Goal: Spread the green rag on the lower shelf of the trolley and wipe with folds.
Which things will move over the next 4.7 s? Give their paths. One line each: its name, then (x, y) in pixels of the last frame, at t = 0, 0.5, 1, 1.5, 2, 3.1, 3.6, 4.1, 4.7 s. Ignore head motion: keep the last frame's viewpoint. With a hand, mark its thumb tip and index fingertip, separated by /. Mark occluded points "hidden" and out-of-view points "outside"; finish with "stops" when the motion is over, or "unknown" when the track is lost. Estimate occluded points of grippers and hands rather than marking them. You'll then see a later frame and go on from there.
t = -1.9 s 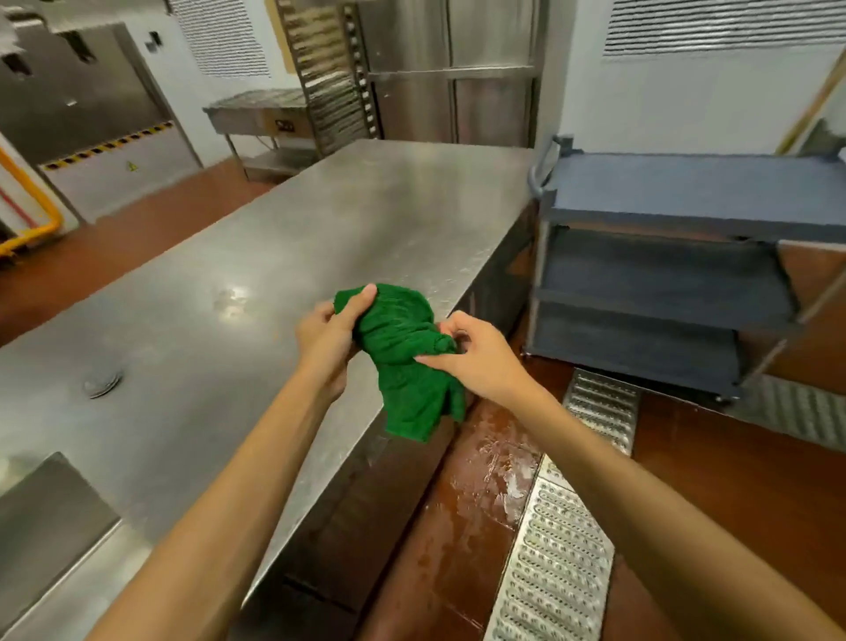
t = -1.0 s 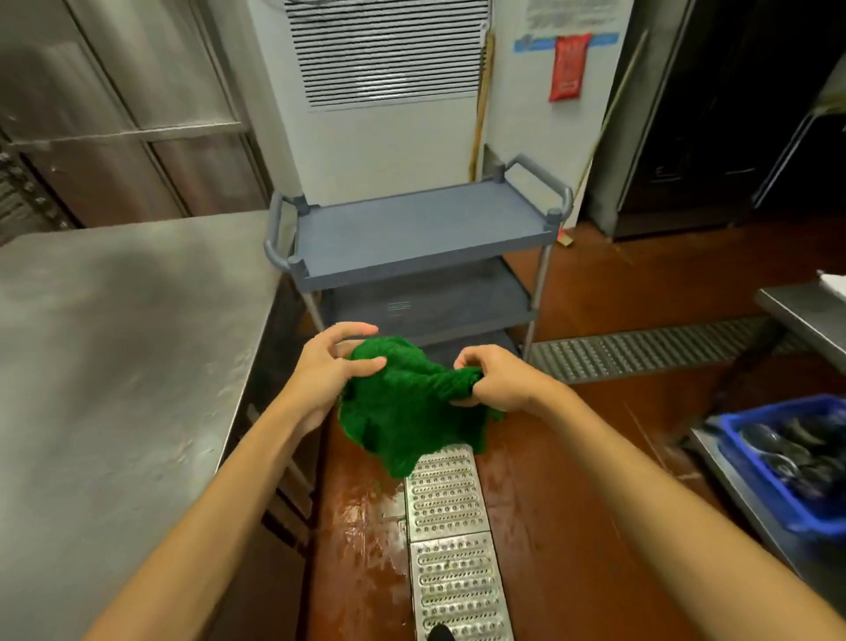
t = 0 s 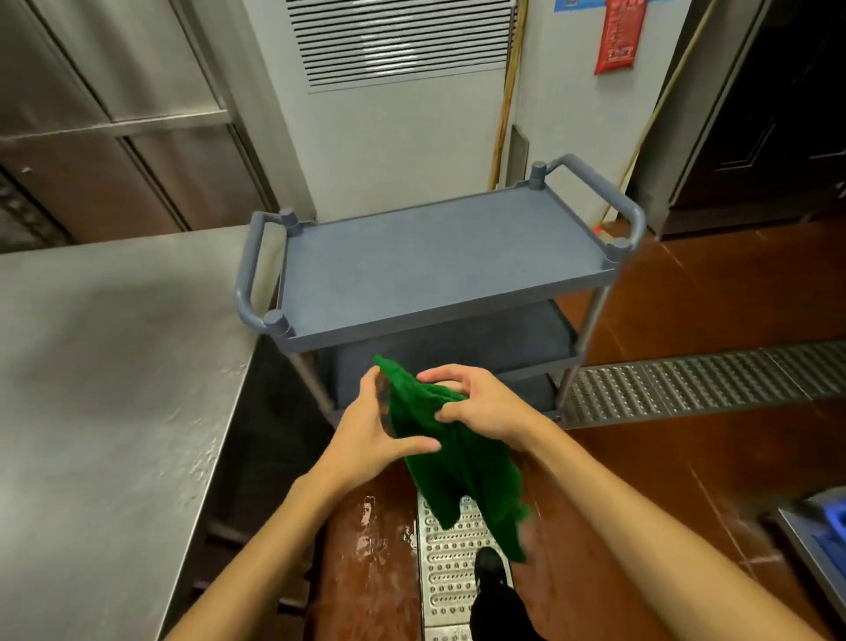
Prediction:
green rag: (452, 452) (444, 338) (442, 340) (414, 330) (397, 335) (415, 364) (409, 350) (369, 282) (374, 322)
left hand: (439, 447)/(394, 361) (414, 325)/(397, 328) (402, 329)/(393, 331) (378, 324)/(372, 334) (358, 336)/(348, 336) (385, 336)/(384, 349) (378, 333)/(367, 325) (348, 276)/(333, 272) (339, 345)/(346, 337)
right hand: (442, 418)/(418, 382) (449, 348)/(439, 320) (483, 348)/(477, 332) (449, 319)/(458, 327) (434, 323)/(445, 327) (424, 332)/(418, 332) (413, 311)/(411, 316) (394, 274)/(396, 275) (405, 326)/(396, 320)

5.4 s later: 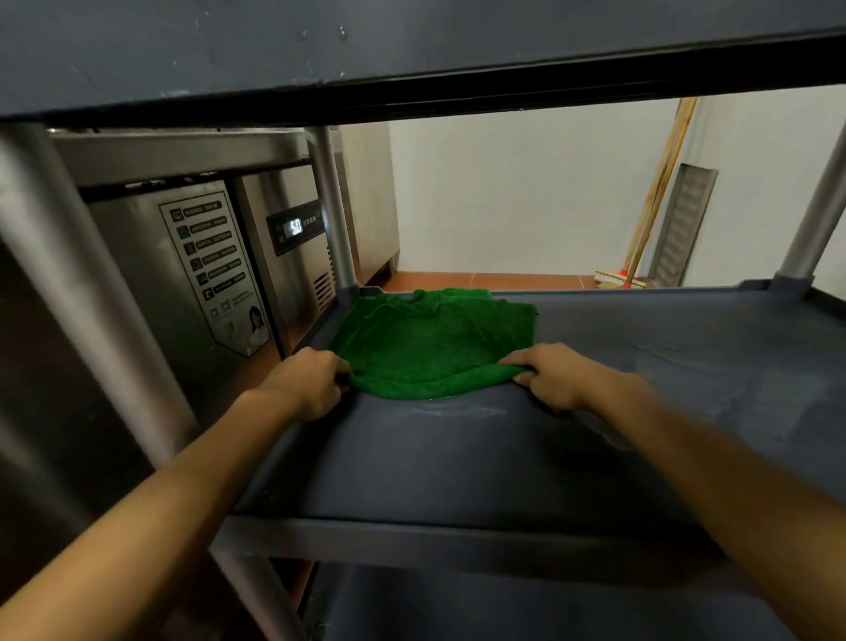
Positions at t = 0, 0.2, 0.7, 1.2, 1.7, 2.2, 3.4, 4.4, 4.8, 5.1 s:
green rag: (434, 344) (437, 355) (446, 399) (454, 435) (436, 482) (431, 412) (448, 410) (465, 497) (517, 469) (596, 416)
left hand: (340, 385)/(352, 380) (328, 397)/(350, 385) (323, 448)/(354, 432) (298, 491)/(327, 474) (187, 481)/(220, 490) (204, 368)/(246, 341) (355, 419)/(367, 399) (318, 515)/(355, 512) (351, 429)/(376, 425) (451, 364)/(470, 362)
right hand: (518, 372)/(499, 356) (526, 391)/(505, 371) (557, 435)/(532, 411) (582, 476)/(544, 444) (620, 480)/(571, 447) (588, 318)/(561, 315) (557, 420)/(520, 397) (603, 517)/(553, 493) (664, 444)/(619, 422) (748, 379)/(703, 375)

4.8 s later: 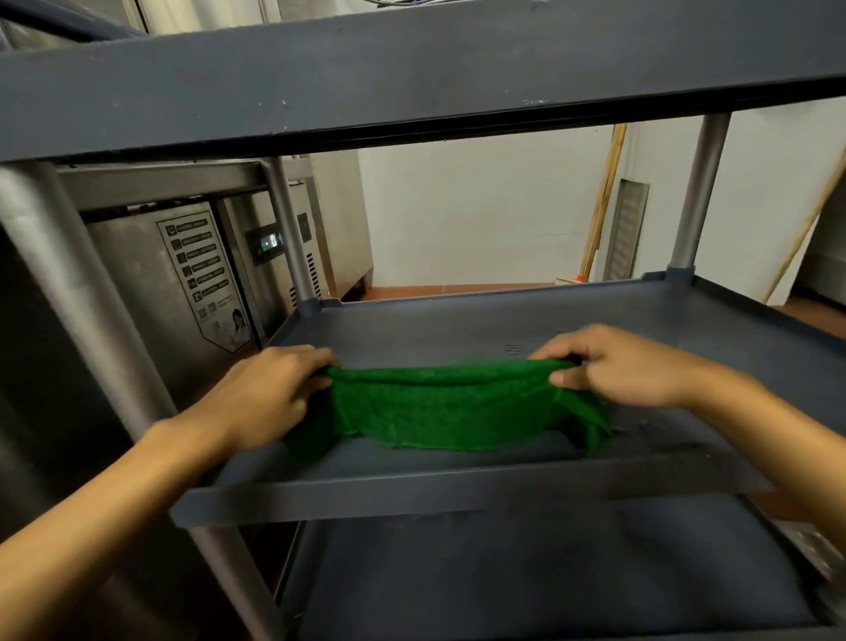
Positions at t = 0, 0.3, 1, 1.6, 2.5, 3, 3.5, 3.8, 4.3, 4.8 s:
green rag: (447, 404) (510, 367) (560, 261) (548, 314) (561, 339) (567, 359) (581, 392) (591, 410) (598, 435) (609, 436)
left hand: (320, 384)/(339, 380) (400, 337)/(416, 336) (479, 255)/(495, 247) (492, 320)/(506, 305) (492, 345)/(501, 339) (490, 366)/(498, 362) (496, 401)/(513, 391) (497, 418)/(521, 408) (507, 451)/(530, 442) (520, 447)/(533, 443)
right hand: (549, 377)/(520, 366) (610, 330)/(582, 330) (653, 244)/(627, 235) (619, 320)/(588, 303) (648, 349)/(604, 331) (672, 368)/(617, 351) (707, 401)/(639, 382) (735, 421)/(656, 400) (772, 439)/(677, 428) (763, 432)/(688, 419)

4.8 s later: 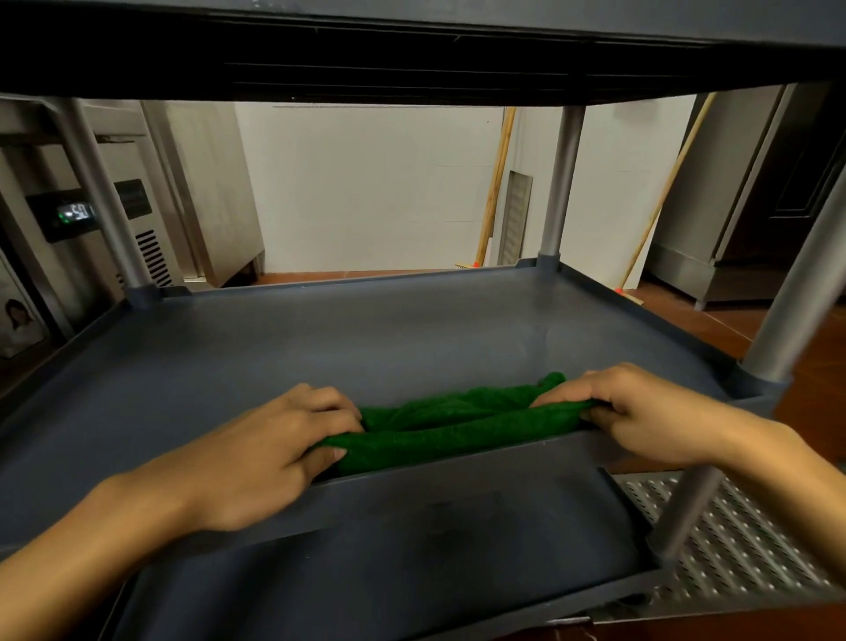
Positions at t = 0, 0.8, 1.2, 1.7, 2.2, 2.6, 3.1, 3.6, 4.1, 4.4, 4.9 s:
green rag: (449, 428) (460, 396) (463, 389) (459, 333) (501, 239) (507, 300) (513, 320) (527, 347) (544, 383) (543, 403) (506, 416)
left hand: (350, 451)/(371, 443) (361, 371)/(367, 359) (388, 432)/(395, 405) (385, 302)/(373, 308) (437, 234)/(440, 225) (459, 307)/(458, 308) (459, 328)/(453, 336) (458, 363)/(453, 367) (467, 396)/(455, 405) (460, 415)/(438, 428) (428, 431)/(403, 455)
right hand: (589, 409)/(524, 403) (551, 343)/(535, 326) (548, 416)/(519, 369) (532, 297)/(529, 300) (574, 225)/(569, 219) (585, 318)/(556, 298) (602, 334)/(568, 322) (622, 365)/(589, 350) (643, 390)/(619, 376) (638, 397)/(631, 404) (599, 399)/(592, 407)

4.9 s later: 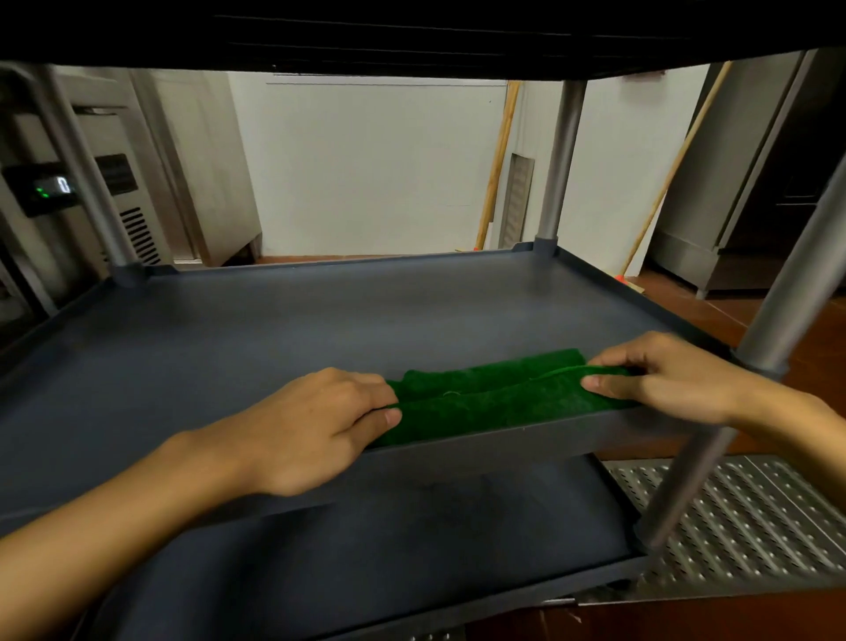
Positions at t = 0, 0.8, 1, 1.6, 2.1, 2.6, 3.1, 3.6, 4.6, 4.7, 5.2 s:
green rag: (486, 398) (364, 418) (328, 423) (199, 442) (123, 453) (102, 452) (136, 422) (156, 404) (233, 295) (231, 298) (230, 338)
left hand: (404, 411)/(377, 435) (247, 430)/(223, 460) (206, 432)/(182, 466) (47, 451)/(18, 497) outside outside/(27, 454) (48, 422)/(73, 392) (92, 429)/(108, 387) (187, 299)/(192, 285) (187, 304)/(190, 291) (178, 346)/(180, 325)
right hand: (583, 382)/(577, 390) (471, 397)/(466, 410) (435, 394)/(443, 420) (312, 414)/(329, 426) (228, 412)/(254, 433) (178, 466)/(156, 420) (200, 401)/(189, 371) (209, 408)/(198, 366) (275, 292)/(264, 271) (277, 297)/(262, 272) (287, 333)/(268, 311)

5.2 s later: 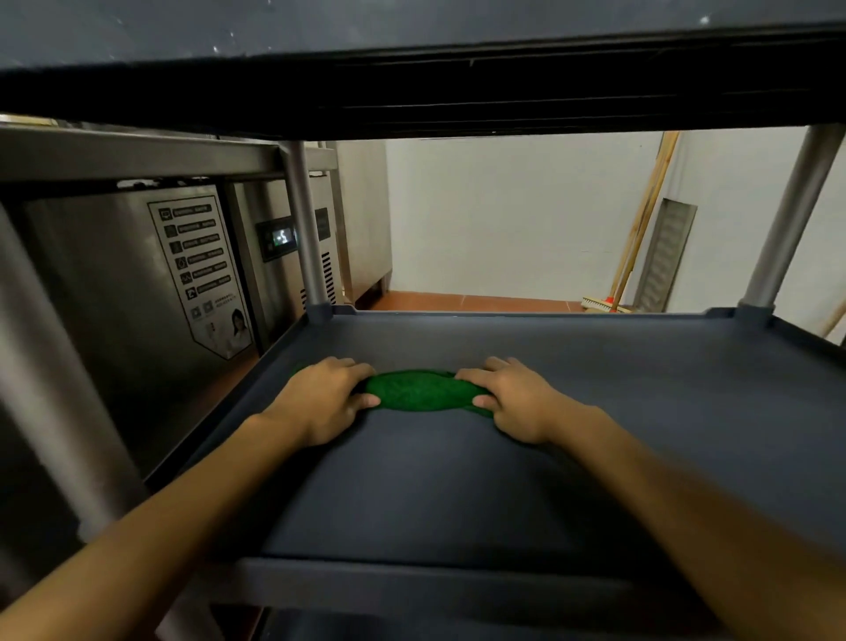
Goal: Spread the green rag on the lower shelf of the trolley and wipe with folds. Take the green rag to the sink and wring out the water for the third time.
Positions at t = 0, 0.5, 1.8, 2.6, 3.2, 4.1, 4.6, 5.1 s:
green rag: (420, 391) (450, 448) (690, 555) (329, 536) (495, 550) (668, 456) outside hidden
left hand: (377, 394)/(375, 372) (404, 456)/(395, 431) (628, 568)/(579, 553) (255, 538)/(266, 536) (420, 554)/(411, 543) (586, 409)/(572, 474) (616, 186)/(740, 337) unknown
right hand: (476, 394)/(455, 367) (525, 455)/(494, 422) (791, 562)/(735, 525) (400, 535)/(380, 503) (590, 556)/(538, 535) (800, 458)/(757, 424) unknown

